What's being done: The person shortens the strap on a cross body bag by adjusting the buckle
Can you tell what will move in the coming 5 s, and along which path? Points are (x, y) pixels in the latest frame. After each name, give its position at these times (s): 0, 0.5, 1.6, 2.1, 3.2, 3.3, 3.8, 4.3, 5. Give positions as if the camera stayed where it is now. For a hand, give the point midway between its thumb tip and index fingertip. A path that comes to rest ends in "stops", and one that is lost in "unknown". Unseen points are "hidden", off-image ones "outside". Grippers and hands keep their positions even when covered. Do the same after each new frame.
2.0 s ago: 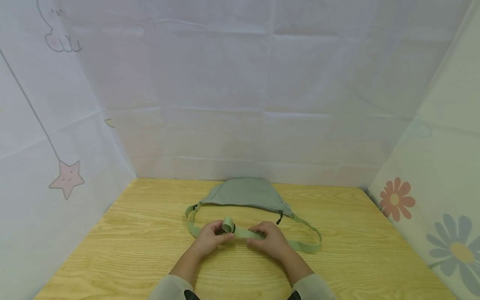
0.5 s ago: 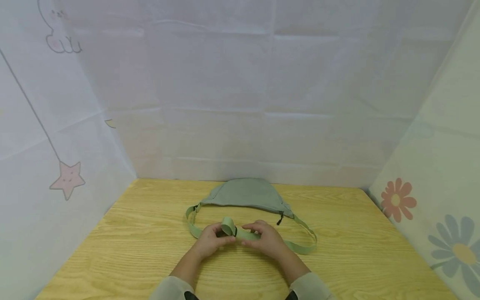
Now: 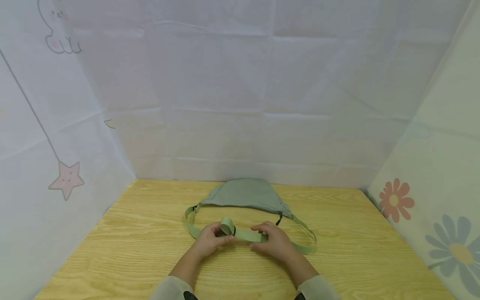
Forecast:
left hand: (239, 236) (239, 236) (241, 238) (237, 240) (238, 243) (238, 243) (238, 243) (233, 239) (224, 236)
right hand: (254, 239) (254, 237) (245, 237) (246, 237) (241, 237) (241, 237) (240, 239) (243, 237) (246, 235)

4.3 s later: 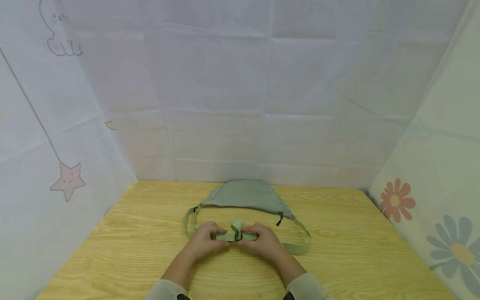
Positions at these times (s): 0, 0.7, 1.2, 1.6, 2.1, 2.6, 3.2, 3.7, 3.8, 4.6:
left hand: (233, 239) (224, 237) (213, 235) (207, 235) (201, 234) (198, 236) (208, 235) (227, 237) (230, 237) (246, 241)

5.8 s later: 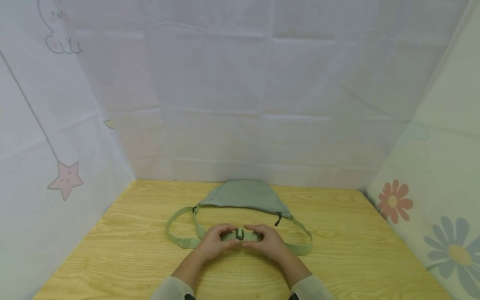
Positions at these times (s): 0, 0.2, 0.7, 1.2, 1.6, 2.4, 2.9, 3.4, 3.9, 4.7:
right hand: (248, 236) (252, 237) (256, 239) (256, 238) (252, 238) (253, 241) (264, 244) (265, 237) (262, 235) (262, 233)

